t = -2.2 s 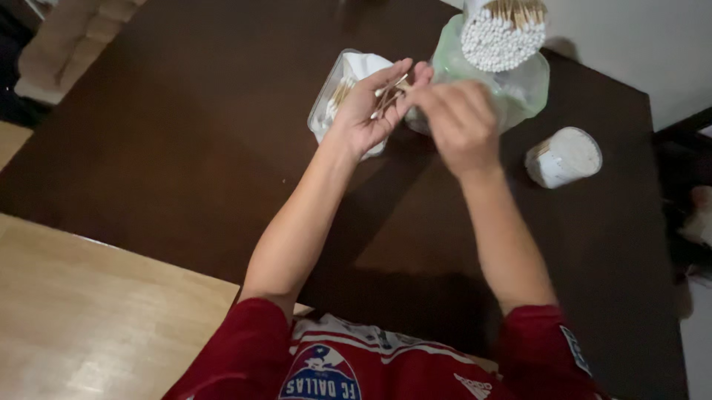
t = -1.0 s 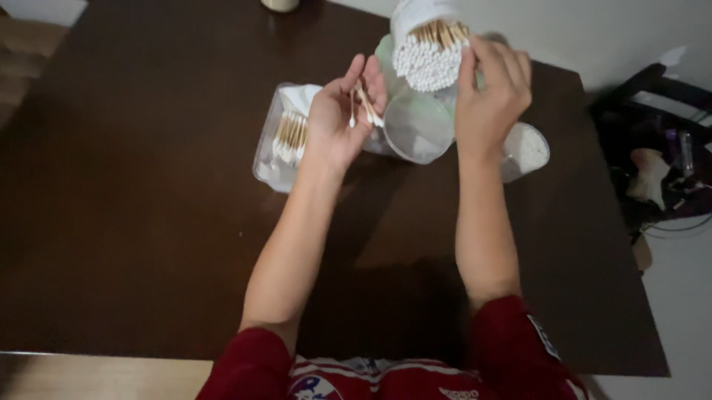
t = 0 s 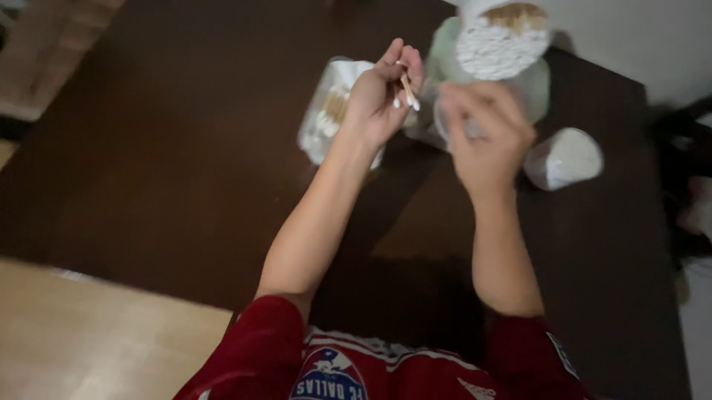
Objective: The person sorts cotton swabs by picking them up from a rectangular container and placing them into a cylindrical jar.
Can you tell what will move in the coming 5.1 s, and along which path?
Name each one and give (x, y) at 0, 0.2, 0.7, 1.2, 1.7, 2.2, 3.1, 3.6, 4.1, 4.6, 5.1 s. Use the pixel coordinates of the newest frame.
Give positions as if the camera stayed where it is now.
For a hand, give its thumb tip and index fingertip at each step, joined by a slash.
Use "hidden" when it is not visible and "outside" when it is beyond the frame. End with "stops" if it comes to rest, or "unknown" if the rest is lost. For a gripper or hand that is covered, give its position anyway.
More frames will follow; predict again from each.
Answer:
clear cylindrical swab jar with hinged lid: (502, 36) (502, 36) (502, 36) (502, 36) (502, 36) (545, 24) (560, 82) (498, 186) (446, 197) (440, 201) (436, 202)
small bunch of cotton swabs: (406, 89) (391, 92) (357, 106) (370, 110) (529, 46) (548, 22) hidden hidden hidden hidden hidden
left hand: (398, 63)/(401, 39) (384, 68)/(384, 47) (360, 85)/(361, 66) (355, 82)/(359, 66) (392, 29)/(393, 12) (495, 51)/outside (478, 90)/(485, 14) (439, 200)/(429, 127) (419, 240)/(430, 163) (412, 244)/(425, 171) (411, 243)/(424, 170)
right hand: (450, 97)/(456, 81) (399, 112)/(399, 93) (359, 122)/(353, 108) (367, 111)/(364, 102) (543, 69)/(550, 65) (556, 54)/(559, 45) (552, 91)/(609, 29) (513, 160)/(485, 129) (453, 174)/(431, 162) (449, 206)/(431, 169) (457, 209)/(420, 183)

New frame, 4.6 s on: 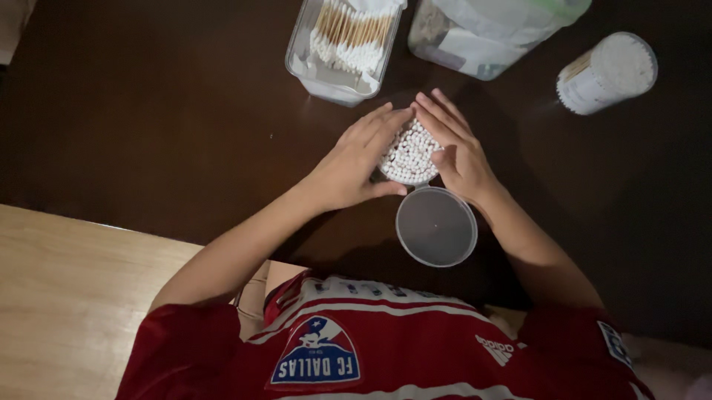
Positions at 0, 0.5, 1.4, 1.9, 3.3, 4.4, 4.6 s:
clear cylindrical swab jar with hinged lid: (411, 149) (406, 151) (395, 153) (394, 158) (379, 150) (396, 139) (397, 147)
few cotton swabs: hidden hidden hidden hidden (325, 27) (423, 91) (430, 92)
left hand: (403, 198)/(406, 112) (401, 197)/(405, 111) (405, 201)/(422, 118) (401, 200)/(418, 132) (387, 202)/(405, 132) (398, 184)/(416, 118) (396, 199)/(415, 127)
right hand: (437, 151)/(417, 108) (449, 153)/(408, 127) (486, 144)/(439, 82) (417, 82)/(414, 28) (333, 13)/(332, 12) (428, 86)/(432, 75) (436, 82)/(439, 74)

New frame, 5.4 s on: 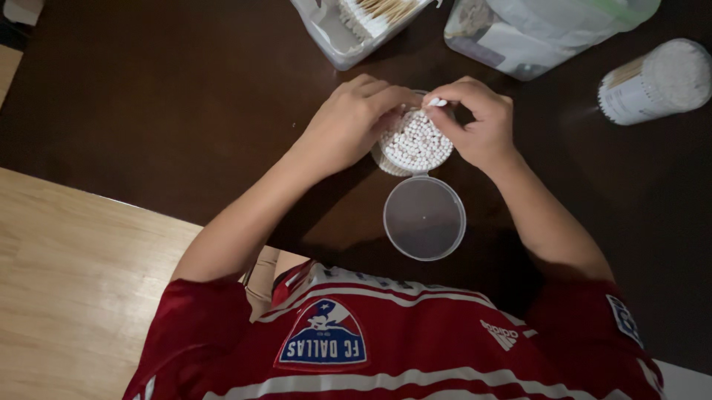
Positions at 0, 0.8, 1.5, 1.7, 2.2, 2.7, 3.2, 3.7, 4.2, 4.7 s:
clear cylindrical swab jar with hinged lid: (414, 136) (409, 138) (411, 139) (411, 138) (409, 141) (409, 138) (415, 141) (406, 137) (402, 134) (402, 126)
left hand: (394, 123)/(415, 100) (393, 125)/(409, 103) (400, 188)/(397, 93) (401, 184)/(399, 100) (399, 185)/(395, 104) (398, 182)/(392, 100) (403, 182)/(407, 96) (403, 170)/(400, 92) (399, 168)/(393, 91) (400, 158)/(386, 83)
right hand: (427, 106)/(430, 97) (420, 120)/(417, 106) (387, 141)/(404, 122) (384, 155)/(404, 129) (400, 157)/(393, 116) (404, 154)/(396, 112) (430, 128)/(401, 112) (408, 130)/(402, 114) (404, 163)/(413, 111) (431, 134)/(442, 93)

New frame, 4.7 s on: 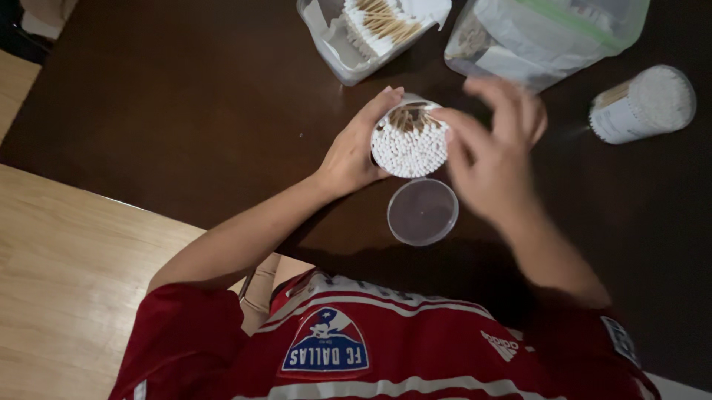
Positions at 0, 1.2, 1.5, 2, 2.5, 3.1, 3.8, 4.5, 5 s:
clear rectangular container with paper lining: (369, 29) (369, 29) (369, 29) (369, 29) (369, 29) (369, 29) (369, 29) (369, 29) (347, 7)
large bunch of cotton swabs: hidden hidden hidden hidden hidden hidden hidden (381, 12) (365, 17)
left hand: (406, 168)/(395, 95) (408, 169)/(407, 109) (410, 171)/(411, 112) (409, 168)/(416, 112) (405, 169)/(412, 109) (399, 174)/(388, 90) (412, 168)/(399, 96) (421, 164)/(411, 107) (356, 82)/(353, 42)
right hand: (438, 144)/(450, 106) (432, 137)/(433, 124) (435, 134)/(435, 125) (440, 132)/(434, 125) (437, 130)/(434, 125) (429, 131)/(426, 118) (431, 127)/(414, 108) (446, 100)/(440, 90) (374, 28)/outside

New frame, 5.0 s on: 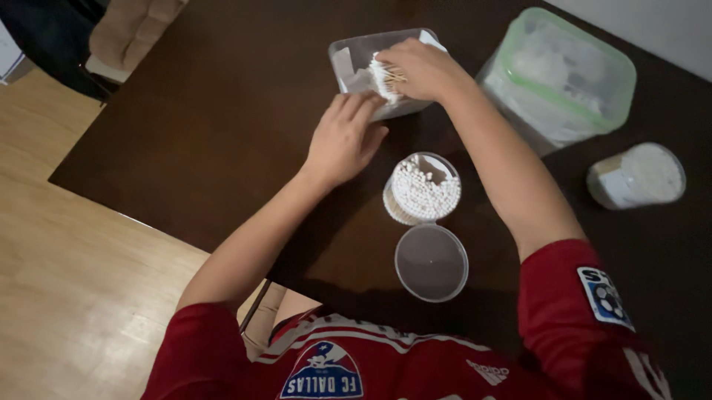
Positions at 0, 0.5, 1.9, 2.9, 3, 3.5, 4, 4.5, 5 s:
large bunch of cotton swabs: (393, 77) (397, 79) (432, 53) (438, 103) (433, 102) (412, 83) (414, 89) (439, 101) (441, 103)
left hand: (384, 130)/(384, 98) (369, 109)/(365, 108) (444, 59)/(470, 63) (444, 110)/(455, 108) (442, 108)/(454, 106) (418, 91)/(430, 88) (417, 94)/(432, 88) (445, 110)/(459, 105) (451, 111)/(460, 112)
right hand: (400, 85)/(381, 59) (398, 91)/(394, 67) (447, 74)/(446, 18) (457, 86)/(456, 76) (461, 86)/(461, 79) (459, 132)/(461, 124) (446, 147)/(448, 136) (472, 100)/(479, 63) (459, 92)/(458, 87)

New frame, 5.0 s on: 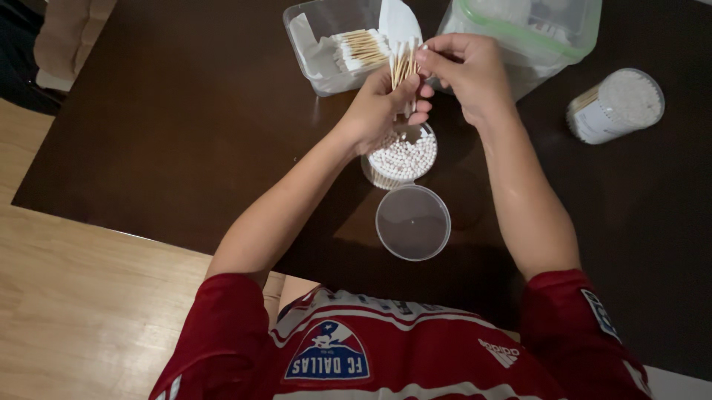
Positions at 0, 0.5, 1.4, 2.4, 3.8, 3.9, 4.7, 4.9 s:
large bunch of cotton swabs: (403, 69) (375, 46) (368, 57) (361, 70) (378, 59) (377, 51) (381, 43) (375, 49)
left hand: (415, 76)/(425, 77) (386, 50)/(396, 46) (379, 71)/(390, 58) (376, 72)/(386, 76) (372, 31)/(399, 32) (364, 20)/(397, 27) (361, 25)/(391, 20) (353, 25)/(385, 16)
right hand: (421, 55)/(420, 49) (495, 30)/(501, 29) (414, 98)/(410, 83) (391, 43)/(392, 38) (396, 1)/(374, 5) (397, 2)/outside (386, 18)/(391, 25) (416, 22)/(419, 26)

